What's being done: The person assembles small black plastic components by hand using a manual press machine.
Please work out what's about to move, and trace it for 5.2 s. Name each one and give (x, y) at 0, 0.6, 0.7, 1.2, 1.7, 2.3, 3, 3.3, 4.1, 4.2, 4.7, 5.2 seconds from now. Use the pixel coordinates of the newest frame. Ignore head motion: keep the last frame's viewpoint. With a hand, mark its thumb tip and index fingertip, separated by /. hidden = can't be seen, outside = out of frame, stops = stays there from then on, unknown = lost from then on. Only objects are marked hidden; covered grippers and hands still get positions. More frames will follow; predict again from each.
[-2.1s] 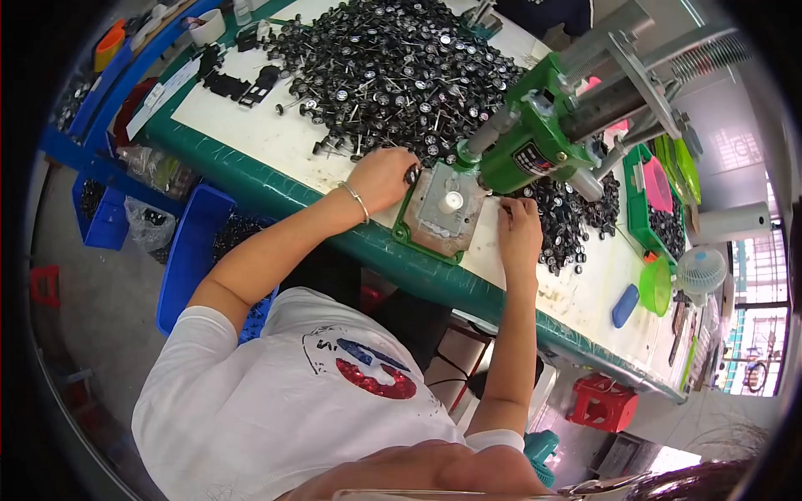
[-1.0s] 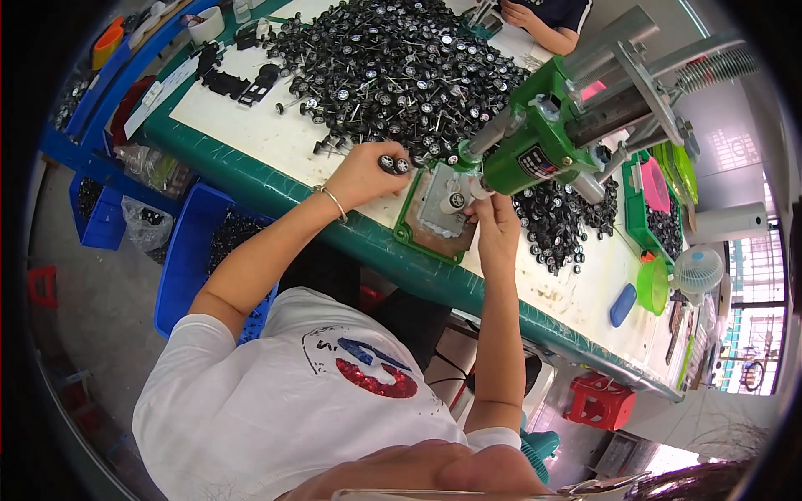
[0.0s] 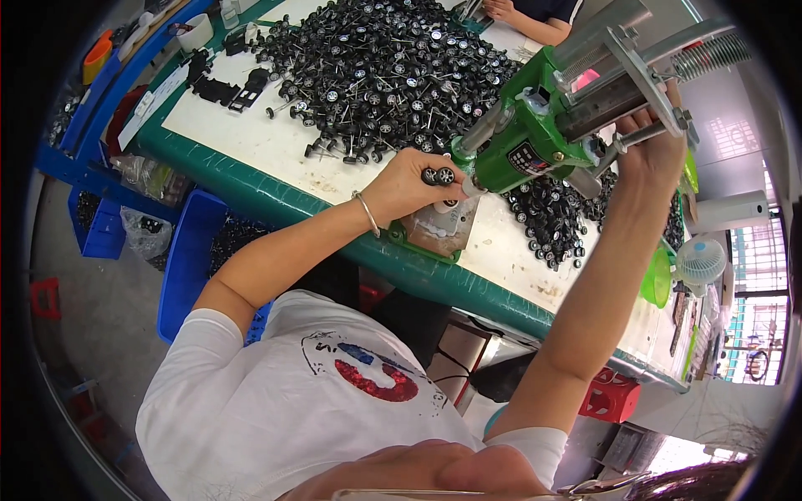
metal press lever with red knob: (654, 128) (669, 146) (668, 174) (670, 185) (636, 125) (629, 120) (629, 120) (629, 120) (635, 117) (652, 125) (676, 157) (671, 211)
bunch of black toy wheels on axles: (437, 177) (428, 179) (426, 180) (429, 184) (371, 141) (392, 151) (378, 161) (406, 176) (428, 173) (437, 175) (430, 178) (426, 179)
small black plastic wheel: hidden hidden hidden hidden hidden (525, 225) (479, 196) (442, 195) (442, 200) (442, 200) hidden hidden
left hand: (459, 197)/(458, 188) (451, 196)/(453, 184) (449, 196)/(452, 184) (451, 197)/(460, 175) (387, 146)/(385, 136) (380, 152)/(390, 141) (411, 173)/(406, 163) (432, 192)/(432, 180) (451, 194)/(452, 182) (459, 195)/(460, 185) (450, 196)/(454, 186) (447, 197)/(453, 183)
right hand: (676, 82)/(645, 66) (701, 119)/(672, 135) (708, 159)/(675, 174) (705, 177)/(671, 188) (631, 133)/(617, 121) (522, 227)/(530, 214) (482, 203)/(486, 188) (446, 204)/(447, 184) (670, 80)/(644, 61) (673, 73)/(650, 65) (718, 133)/(691, 148) (705, 199)/(672, 209)

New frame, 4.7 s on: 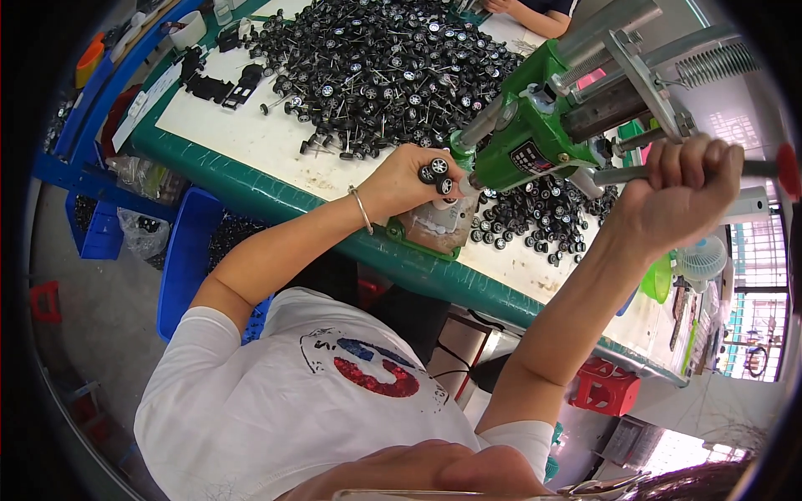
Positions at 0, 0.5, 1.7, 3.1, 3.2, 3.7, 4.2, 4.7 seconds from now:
metal press lever with red knob: (695, 169) (688, 226) (646, 119) (646, 119) (646, 119) (646, 119) (679, 125) (687, 218)
bunch of black toy wheels on axles: (436, 175) (432, 176) (397, 148) (432, 166) (434, 165) (439, 161) (439, 166) (437, 169)
small black plastic wheel: hidden hidden (480, 231) (459, 195) (461, 194) (446, 197) (446, 197) hidden
left hand: (457, 194)/(461, 184) (453, 195)/(460, 181) (411, 164)/(397, 163) (455, 196)/(456, 187) (458, 197)/(458, 188) (461, 193)/(458, 180) (460, 194)/(459, 181) (455, 197)/(459, 180)
right hand: (737, 146)/(709, 159) (721, 215)/(687, 222) (483, 239)/(488, 227) (449, 202)/(461, 184) (447, 202)/(461, 180) (644, 149)/(626, 125) (709, 98)/(686, 104) (725, 205)/(689, 210)

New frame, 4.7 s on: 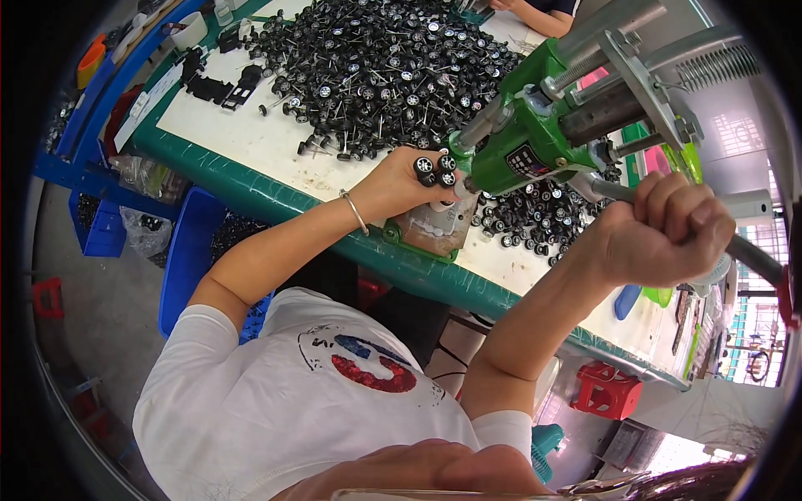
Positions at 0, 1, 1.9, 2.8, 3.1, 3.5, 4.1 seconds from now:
metal press lever with red knob: (689, 223) (650, 130) (650, 130) (650, 130) (656, 129) (688, 140) (688, 241)
bunch of black toy wheels on axles: (435, 172) (392, 153) (395, 162) (436, 167) (439, 162) (438, 163) (433, 170)
left hand: (454, 200)/(458, 183) (387, 160)/(390, 151) (413, 165)/(420, 154) (458, 199)/(454, 180) (462, 198)/(454, 179) (457, 199)/(451, 179) (453, 204)/(447, 188)
right hand: (730, 209)/(691, 215) (549, 189)/(546, 189) (461, 211)/(470, 190) (576, 183)/(577, 165) (680, 92)/(659, 72) (718, 114)/(694, 117) (720, 239)/(684, 232)

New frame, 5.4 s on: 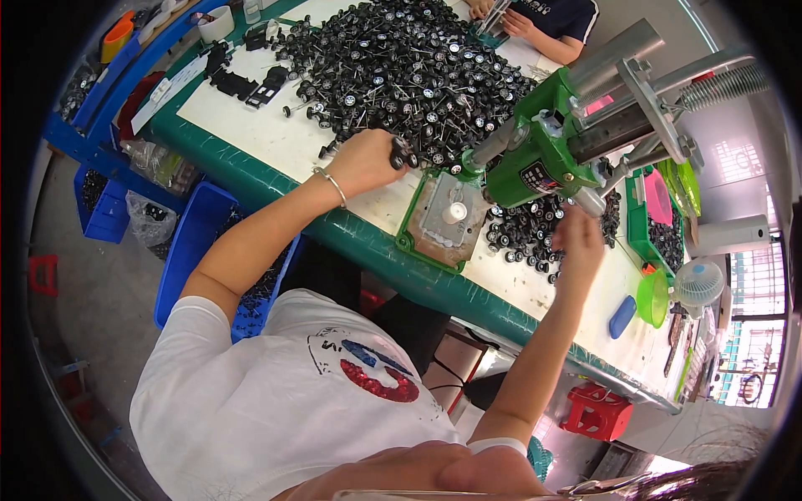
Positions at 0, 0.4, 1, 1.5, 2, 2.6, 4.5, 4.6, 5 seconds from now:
metal press lever with red knob: (642, 150) (642, 150) (642, 150) (642, 150) (642, 150) (642, 150) (683, 200) (681, 183) (642, 158)
bunch of black toy wheels on axles: (401, 153) (403, 170) (409, 171) (417, 170) (419, 168) (450, 179) (445, 186) (443, 185) (318, 173)
small black plastic wheel: hidden (506, 251) (502, 236) (492, 215) (459, 209) (456, 214) hidden hidden hidden
left hand: (405, 169)/(402, 162) (402, 179)/(404, 167) (430, 182)/(436, 175) (440, 189)/(444, 181) (447, 195)/(444, 178) (472, 209)/(469, 193) (467, 213)/(463, 196) (467, 212)/(463, 195) (334, 205)/(327, 195)
right hand: (575, 215)/(568, 209) (500, 255)/(507, 242) (503, 240)/(508, 234) (490, 229)/(500, 215) (453, 217)/(464, 198) (590, 200)/(586, 185) (709, 176)/(679, 190) (708, 158)/(681, 173) (665, 149)/(645, 130)

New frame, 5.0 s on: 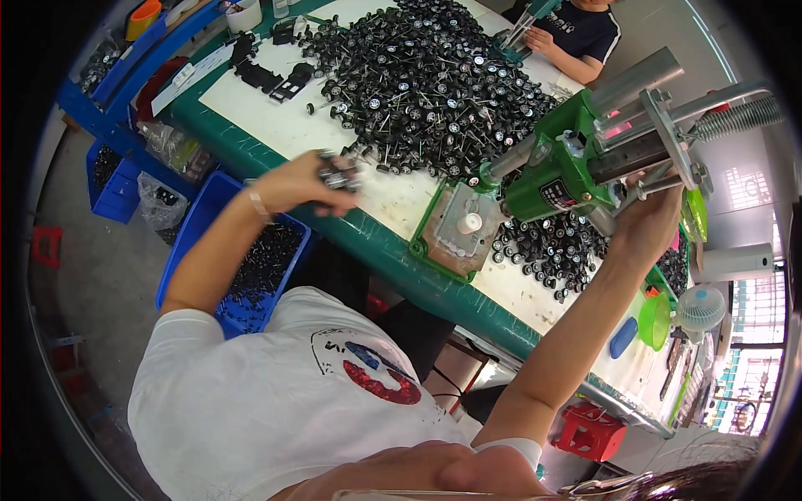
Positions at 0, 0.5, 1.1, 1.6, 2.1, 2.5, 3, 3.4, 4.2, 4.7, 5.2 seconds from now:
metal press lever with red knob: (658, 185) (660, 183) (660, 183) (660, 183) (660, 183) (660, 183) (667, 179) (685, 177) (686, 266) (666, 181) (661, 180)
bunch of black toy wheels on axles: hidden hidden (418, 213) (417, 211) (442, 197) (471, 207) (480, 206) (478, 210) (473, 210) (436, 166) (401, 192)
small black plastic wheel: hidden hidden (502, 246) (484, 222) (472, 220) (474, 224) (474, 224) hidden hidden hidden hidden
left hand: (352, 206)/(346, 195) (335, 167)/(335, 151) (428, 157)/(432, 143) (424, 191)/(423, 199) (441, 213)/(447, 193) (463, 216)/(470, 208) (486, 221)/(489, 215) (485, 223)/(487, 218) (479, 223)/(486, 210) (453, 172)/(450, 167) (426, 209)/(423, 202)
right hand: (679, 177)/(662, 157) (513, 255)/(518, 244) (501, 255)/(505, 247) (497, 221)/(492, 212) (481, 216)/(480, 209) (532, 227)/(526, 216) (690, 149)/(669, 129) (716, 153)/(697, 154) (712, 269)/(681, 265) (682, 149)/(663, 138) (519, 254)/(525, 248)

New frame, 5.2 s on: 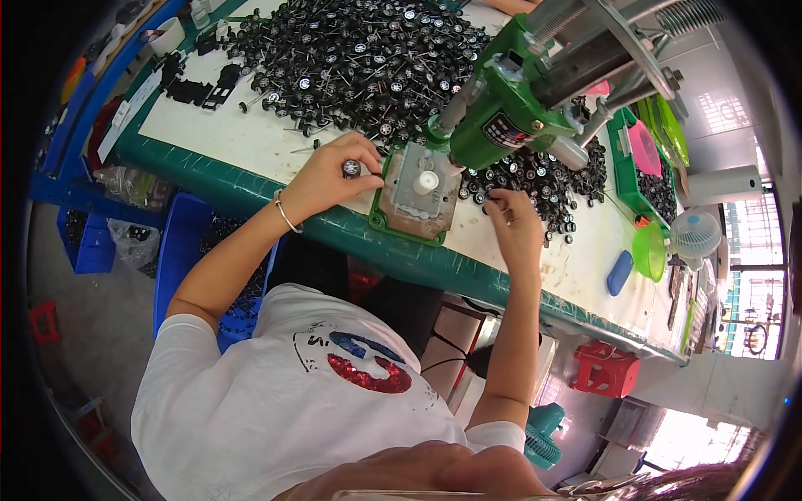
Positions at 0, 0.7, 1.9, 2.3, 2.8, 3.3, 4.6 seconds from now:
metal press lever with red knob: (627, 96) (627, 96) (627, 96) (643, 103) (681, 133) (677, 192) (626, 103)
bunch of black toy wheels on axles: (352, 168) (373, 155) (415, 160) (416, 158) (412, 160) (409, 162) (328, 145)
small black plastic wheel: (490, 203) (466, 179) (430, 186) (430, 186) hidden hidden hidden
left hand: (378, 179)/(373, 173) (408, 171)/(413, 169) (446, 184)/(451, 174) (447, 178)/(451, 172) (442, 183)/(444, 175) (438, 187)/(442, 177) (343, 160)/(344, 155)
right hand: (490, 205)/(494, 197) (469, 190)/(477, 182) (595, 151)/(589, 135) (662, 46)/(645, 54) (714, 107)/(682, 123) (706, 183)/(670, 194) (465, 206)/(471, 192)

